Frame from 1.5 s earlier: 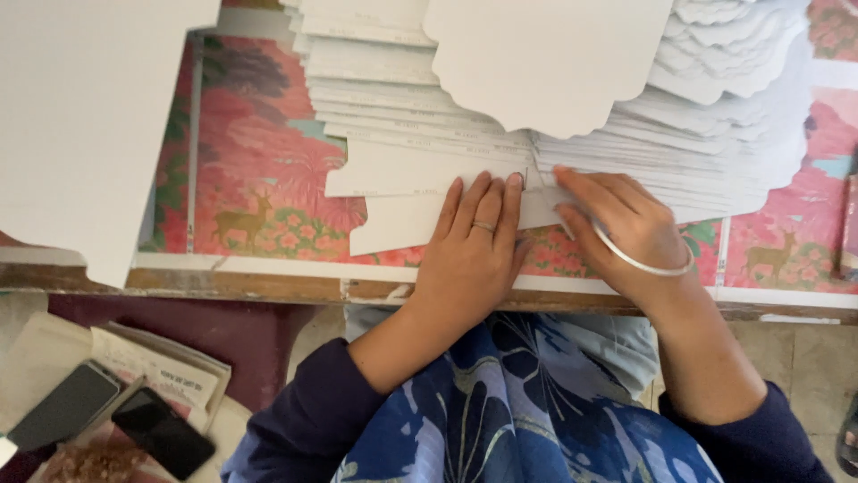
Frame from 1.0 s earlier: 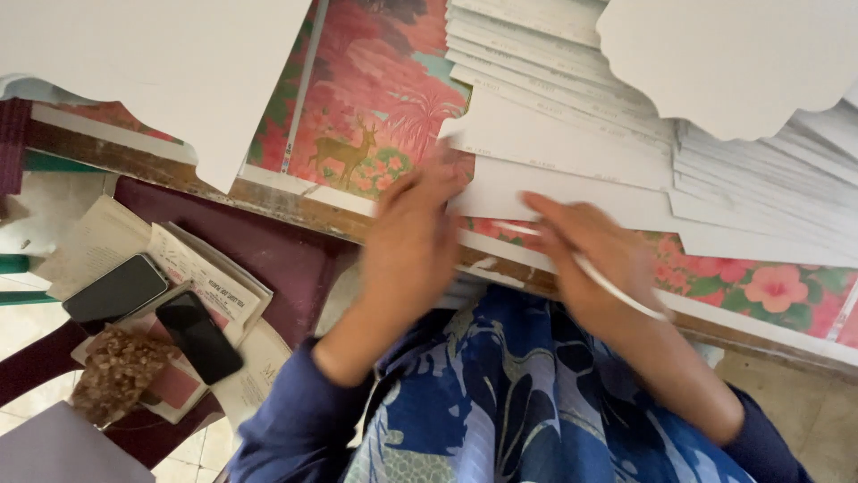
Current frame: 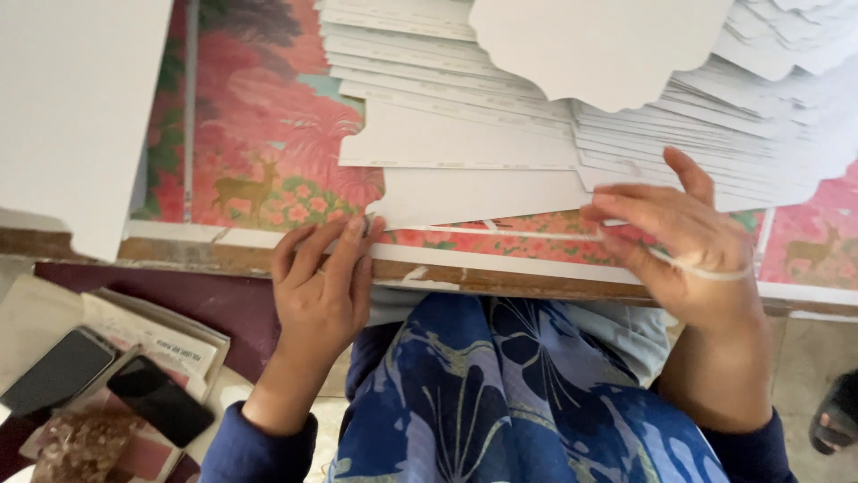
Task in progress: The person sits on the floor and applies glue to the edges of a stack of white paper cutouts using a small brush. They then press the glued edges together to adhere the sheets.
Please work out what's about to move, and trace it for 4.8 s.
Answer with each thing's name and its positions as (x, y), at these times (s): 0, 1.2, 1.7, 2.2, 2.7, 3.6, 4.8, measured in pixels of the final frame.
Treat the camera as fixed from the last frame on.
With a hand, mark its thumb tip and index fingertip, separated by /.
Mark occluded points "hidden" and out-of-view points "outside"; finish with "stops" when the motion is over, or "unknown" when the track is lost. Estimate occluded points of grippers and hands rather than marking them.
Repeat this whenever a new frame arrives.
thin white tape strip: (590, 239) (718, 247) (680, 239) (672, 247) (643, 263) (551, 230) (496, 214)
small metal blade: (366, 224) (682, 269) (628, 205) (582, 166) (570, 169) (454, 195) (367, 229)
white paper cutout: (476, 193) (489, 189) (477, 149) (462, 141) stops
left hand: (363, 249)/(362, 221) (588, 255)/(658, 262) (582, 270)/(613, 213) (590, 231)/(581, 168) (557, 237)/(553, 169) (450, 260)/(442, 199) (372, 254)/(356, 226)
right hand: (593, 242)/(595, 207) (629, 186)/(633, 185) (630, 161)/(604, 154) (619, 182)/(619, 180) (589, 233)/(575, 227) (560, 304)/(550, 283) (515, 210)/(512, 196)

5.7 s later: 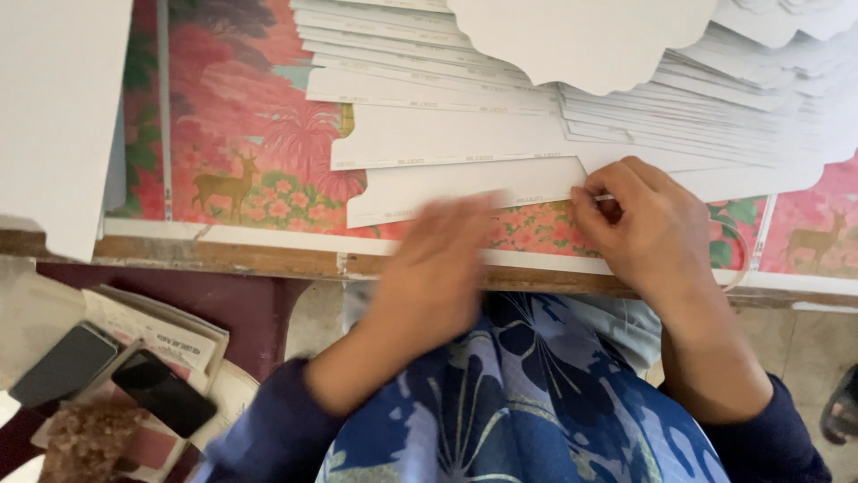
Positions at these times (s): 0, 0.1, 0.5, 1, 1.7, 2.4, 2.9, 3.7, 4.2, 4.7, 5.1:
thin white tape strip: (610, 199) (606, 194) (611, 185) (607, 177) (586, 275) (452, 244) (376, 227) (379, 225) (372, 222) (579, 204) (628, 191)
small metal blade: (493, 216) (511, 215) (585, 213) (556, 158) (569, 155) (416, 206) (327, 235) (301, 230) (351, 206) (361, 213) (374, 206)
white paper cutout: (463, 185) (463, 185) (470, 184) (446, 139) stops
left hand: (472, 258)/(486, 212) (530, 250)/(571, 207) (540, 252)/(561, 212) (566, 221)/(550, 156) (587, 280)/(557, 155) (369, 280)/(336, 228) (326, 257)/(311, 230) (307, 226)/(287, 207) (359, 242)/(341, 203) (361, 237)/(354, 207) (375, 241)/(378, 207)
right hand: (589, 193)/(596, 201) (589, 202)/(598, 198) (629, 185)/(621, 169) (600, 171)/(606, 159) (651, 217)/(631, 209) unknown

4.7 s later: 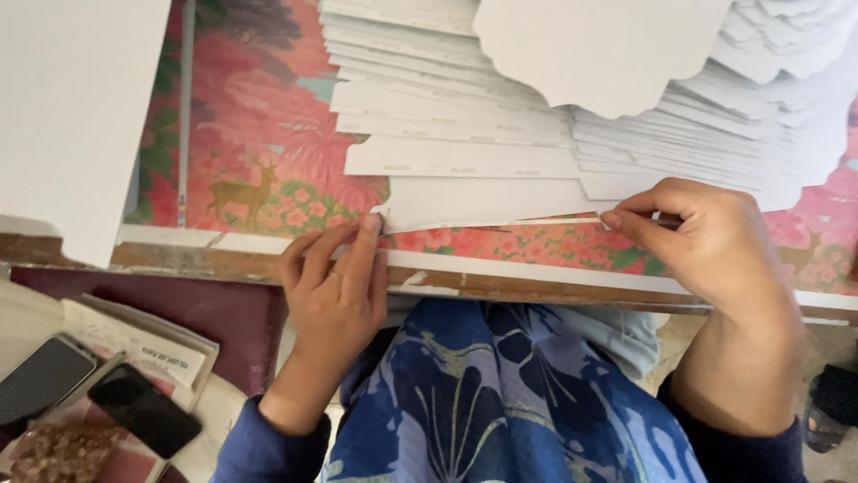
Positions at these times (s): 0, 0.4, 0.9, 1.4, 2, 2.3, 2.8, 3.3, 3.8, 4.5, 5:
thin white tape strip: (590, 219) (634, 207) (655, 181) (623, 170) (606, 225) (627, 315) (623, 230) (614, 231) (604, 232) (519, 214) (649, 205)
small metal blade: (379, 223) (392, 217) (484, 187) (584, 154) (555, 155) (593, 163) hidden hidden hidden (378, 227) (379, 228)
white paper cutout: (483, 201) (483, 201) (496, 179) (468, 138) stops
left hand: (378, 246)/(375, 217) (391, 251)/(396, 218) (592, 268)/(651, 252) (580, 217)/(582, 163) (552, 216)/(557, 166) (591, 226)/(582, 160) (544, 201)/(526, 147) (493, 244)/(487, 212) (376, 266)/(307, 218) (372, 257)/(374, 226) (385, 256)/(376, 224)
right hand: (608, 216)/(613, 218) (604, 204)/(611, 209) (621, 225)/(651, 184) (610, 179)/(613, 148) (610, 229)/(610, 220) (617, 240)/(610, 233) (664, 255)/(661, 217) unknown

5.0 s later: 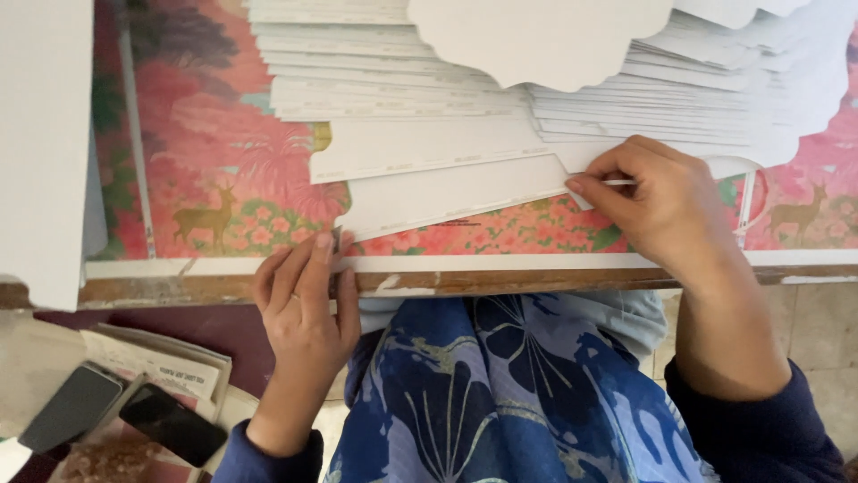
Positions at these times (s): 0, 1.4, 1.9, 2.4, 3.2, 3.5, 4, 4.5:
thin white tape strip: (614, 182) (563, 214) (521, 220) (451, 220) (613, 188) (610, 183) outside outside
small metal blade: (335, 239) (565, 161) (317, 254) (351, 247) (414, 225) (439, 216) (449, 216) (461, 216)
left hand: (347, 266)/(330, 236) (569, 220)/(555, 156) (313, 284)/(308, 254) (333, 276)/(344, 245) (452, 265)/(455, 223) (445, 263)/(434, 217) (417, 272)/(452, 226) (407, 244)/(458, 218)
right hand: (574, 181)/(588, 184) (569, 198)/(572, 200) (375, 241)/(386, 244) (485, 220)/(480, 201) (589, 185)/(601, 192) (588, 179)/(603, 187) outside outside

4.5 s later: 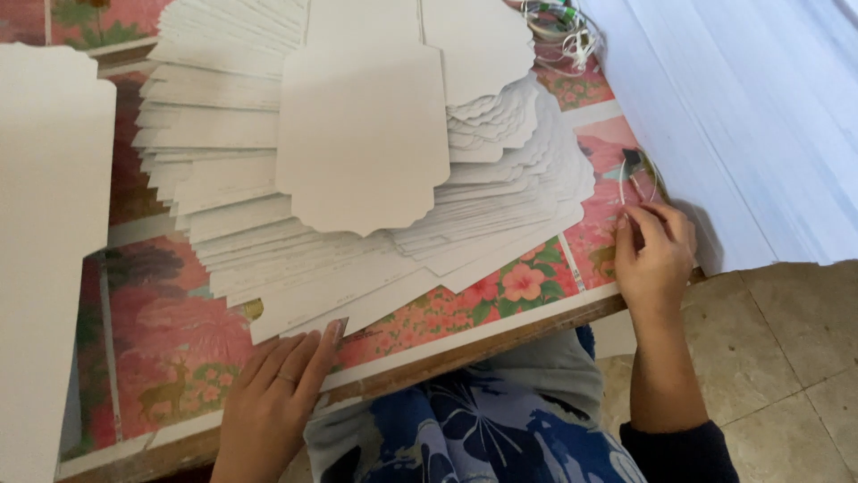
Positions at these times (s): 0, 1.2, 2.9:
small metal blade: (342, 327) (328, 328) (322, 325)
left hand: (308, 360)/(336, 329) (311, 354)/(326, 330) (324, 338)/(322, 321)
right hand: (627, 220)/(629, 209) (707, 189)/(699, 171) outside

